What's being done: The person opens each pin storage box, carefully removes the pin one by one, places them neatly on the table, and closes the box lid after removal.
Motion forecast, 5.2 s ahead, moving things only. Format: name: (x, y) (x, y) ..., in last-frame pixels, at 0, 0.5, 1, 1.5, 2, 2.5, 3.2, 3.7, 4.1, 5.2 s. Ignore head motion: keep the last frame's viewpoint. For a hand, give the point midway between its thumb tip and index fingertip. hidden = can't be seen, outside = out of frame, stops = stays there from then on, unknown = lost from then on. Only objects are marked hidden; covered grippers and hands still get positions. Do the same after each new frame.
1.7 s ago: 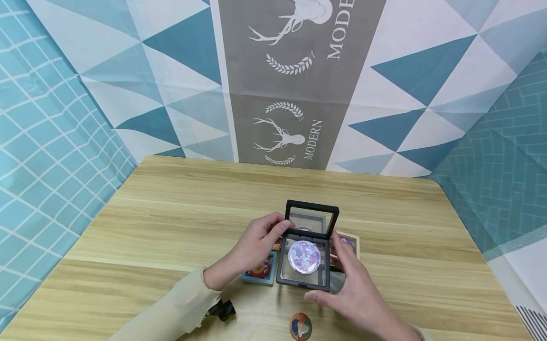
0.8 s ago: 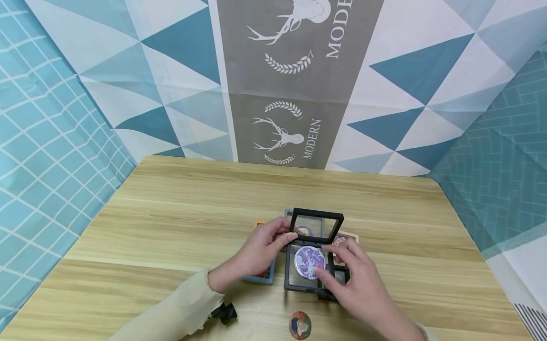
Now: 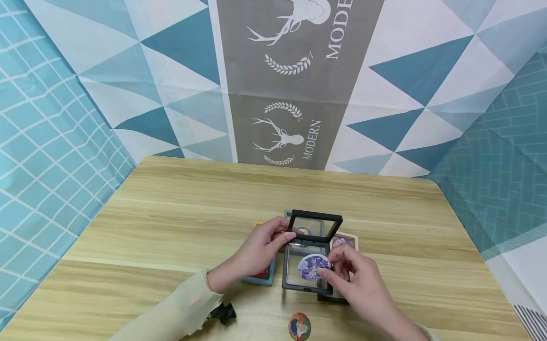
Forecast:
large black hinged display box: (307, 256) (303, 246) (300, 241) (300, 241) (300, 243) (301, 244) (300, 243) (305, 249) (307, 251) (313, 254)
round purple and white pin: (314, 267) (326, 263) (331, 285) (330, 321) (326, 325) stops
left hand: (291, 235) (285, 226) (280, 221) (280, 220) (282, 222) (282, 223) (281, 223) (287, 228) (290, 230) (294, 226)
right hand: (319, 271) (331, 261) (331, 277) (326, 314) (322, 318) (323, 317) (324, 313) (326, 249) (327, 245) (330, 242)

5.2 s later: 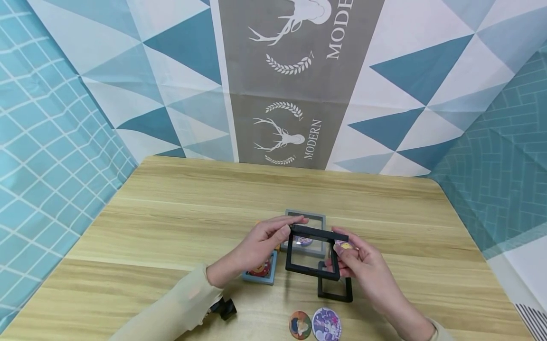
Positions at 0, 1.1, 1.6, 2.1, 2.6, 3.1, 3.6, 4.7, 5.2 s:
large black hinged display box: (314, 252) (315, 247) (316, 245) (314, 245) (305, 253) (295, 270) (302, 274) (300, 280) (300, 280)
left hand: (295, 224) (299, 239) (293, 222) (293, 228) (287, 240) (286, 256) (289, 251) (258, 268) (255, 272)

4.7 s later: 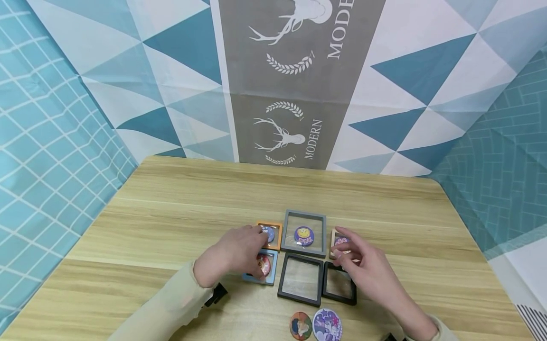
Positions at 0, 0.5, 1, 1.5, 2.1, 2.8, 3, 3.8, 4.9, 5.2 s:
light blue hinged display box: (262, 267) (262, 269) (263, 272) (264, 274) (285, 257) (307, 247) (310, 252) (320, 251) stops
round red and yellow pin: (262, 266) (262, 269) (264, 272) (265, 274) (284, 258) (306, 247) (310, 251) (318, 250) stops
left hand: (259, 269) (256, 272) (254, 277) (254, 275) (279, 261) (300, 250) (304, 254) stops
right hand: (330, 242) (329, 243) (328, 246) (328, 246) (325, 249) (317, 253) (316, 253) (323, 251) stops

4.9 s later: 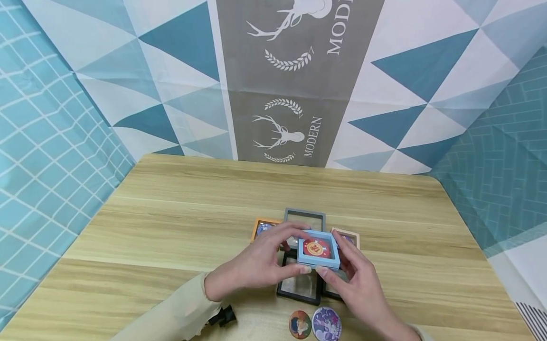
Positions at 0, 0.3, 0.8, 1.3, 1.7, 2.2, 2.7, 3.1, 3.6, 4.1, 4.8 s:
round red and yellow pin: (317, 248) (317, 247) (317, 247) (318, 252) (319, 254) (320, 256) stops
right hand: (322, 249) (321, 250) (321, 250) (326, 248) (328, 245) (334, 241) (336, 246) (338, 245) (340, 239) (320, 258) (327, 259)

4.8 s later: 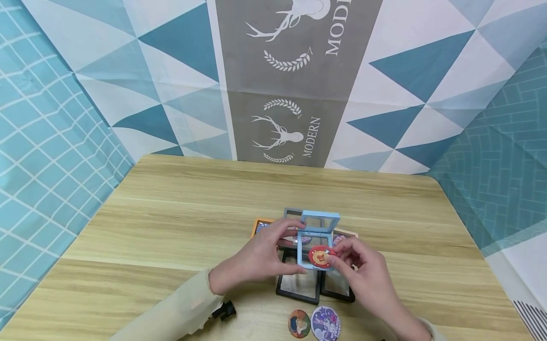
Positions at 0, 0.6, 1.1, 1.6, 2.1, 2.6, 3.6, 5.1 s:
light blue hinged display box: (316, 242) (311, 234) (312, 236) (311, 240) (317, 247) (317, 247) (313, 248) (260, 265)
round red and yellow pin: (321, 257) (343, 293) (356, 316) (355, 325) stops
left hand: (302, 250) (296, 242) (295, 244) (295, 245) (299, 245) (301, 256) (300, 240) (246, 261)
right hand: (326, 258) (339, 288) (353, 312) (348, 310) (332, 245) (333, 238) (326, 246) (328, 245)

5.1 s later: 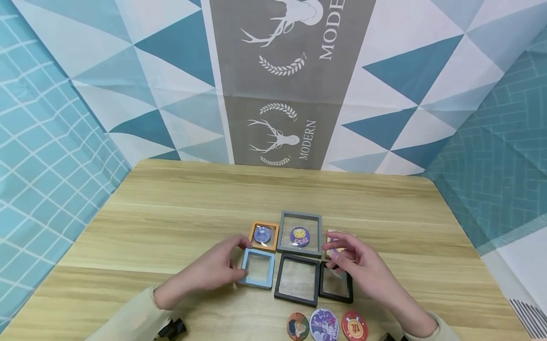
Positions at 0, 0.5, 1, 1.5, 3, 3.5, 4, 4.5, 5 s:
beige display box with purple and yellow pin: (340, 245) (340, 245) (340, 246) (340, 245) (312, 239) (312, 230) stops
left hand: (244, 264) (248, 266) (250, 266) (248, 259) (302, 242) (302, 236) (300, 235) stops
right hand: (324, 246) (343, 233) (343, 250) (343, 254) (316, 242) (317, 228) stops

